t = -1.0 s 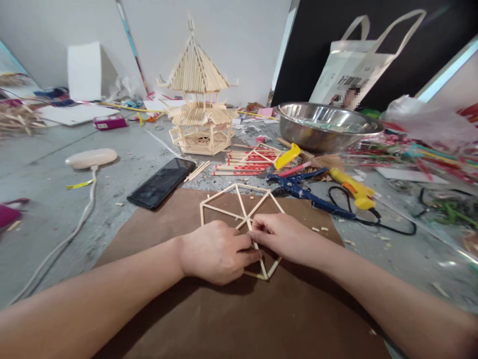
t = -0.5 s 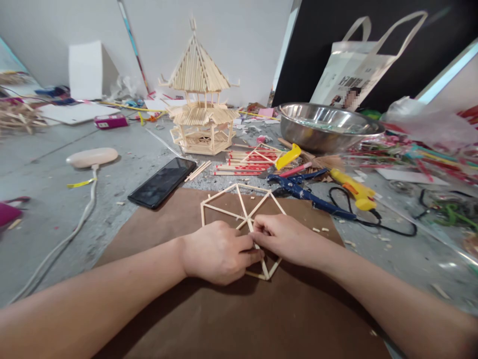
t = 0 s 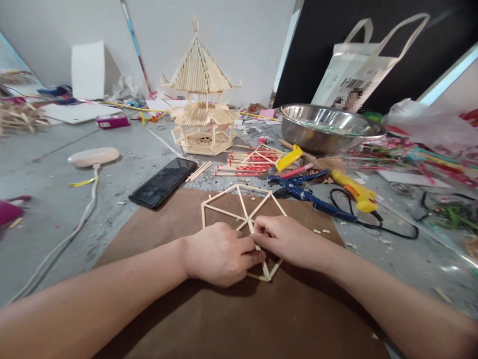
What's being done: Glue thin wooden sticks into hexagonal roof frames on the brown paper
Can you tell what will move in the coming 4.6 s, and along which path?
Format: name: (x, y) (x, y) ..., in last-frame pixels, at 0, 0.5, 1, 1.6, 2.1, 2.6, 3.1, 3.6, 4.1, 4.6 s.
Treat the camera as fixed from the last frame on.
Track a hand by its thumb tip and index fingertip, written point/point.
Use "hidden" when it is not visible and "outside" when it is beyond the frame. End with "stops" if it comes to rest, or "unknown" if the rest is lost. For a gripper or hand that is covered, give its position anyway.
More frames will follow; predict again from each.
hexagonal wooden stick frame: (249, 221) (249, 222) (248, 221) (248, 221) (248, 221) (248, 221) (249, 221) (251, 218) (249, 219) (243, 212)
left hand: (248, 265)/(261, 257) (248, 264)/(260, 257) (247, 265)/(260, 257) (247, 264)/(259, 258) (248, 264)/(259, 258) (244, 260)/(251, 254) (247, 279)/(241, 265) (242, 237)/(227, 237) (239, 233)/(231, 237) (231, 219)/(223, 224)
right hand: (256, 234)/(263, 243) (254, 236)/(262, 242) (252, 237)/(263, 243) (252, 237)/(263, 242) (252, 237)/(262, 243) (254, 228)/(262, 236) (272, 224)/(275, 226) (269, 229)/(275, 234) (260, 243)/(264, 248) (273, 214)/(270, 217)

